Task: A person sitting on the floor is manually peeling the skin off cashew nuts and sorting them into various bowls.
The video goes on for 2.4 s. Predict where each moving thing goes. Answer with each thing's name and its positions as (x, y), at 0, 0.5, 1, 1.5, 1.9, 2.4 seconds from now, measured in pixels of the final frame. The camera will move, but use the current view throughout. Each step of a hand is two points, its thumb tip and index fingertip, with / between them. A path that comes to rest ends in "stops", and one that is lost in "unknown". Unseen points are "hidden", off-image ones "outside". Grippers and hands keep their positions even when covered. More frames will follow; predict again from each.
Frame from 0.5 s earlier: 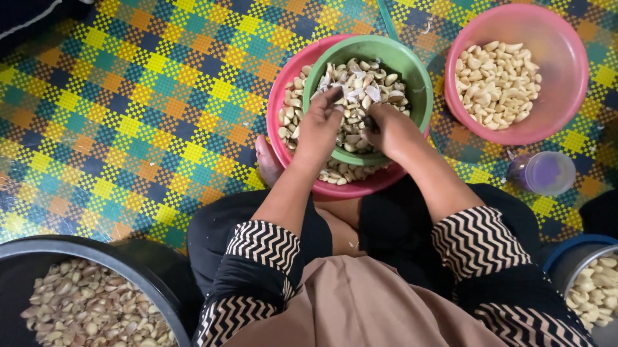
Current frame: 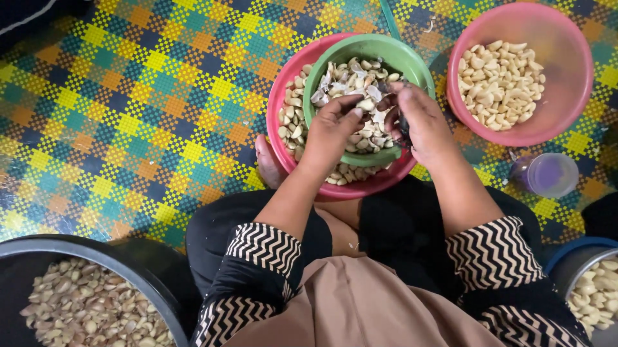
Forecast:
cashew nut: (366, 103) (358, 99) (355, 102) stops
small dark peeling knife: (402, 123) (373, 108) (372, 109) (381, 105) (372, 111) (370, 112)
left hand: (357, 113)/(359, 98) (355, 110)/(350, 93) (356, 110)/(351, 94) (353, 110)/(349, 91) stops
right hand: (401, 92)/(391, 88) (377, 120)/(372, 90) (376, 120)/(370, 95) (389, 109)/(378, 95) (375, 126)/(368, 99) (373, 127)/(364, 100)

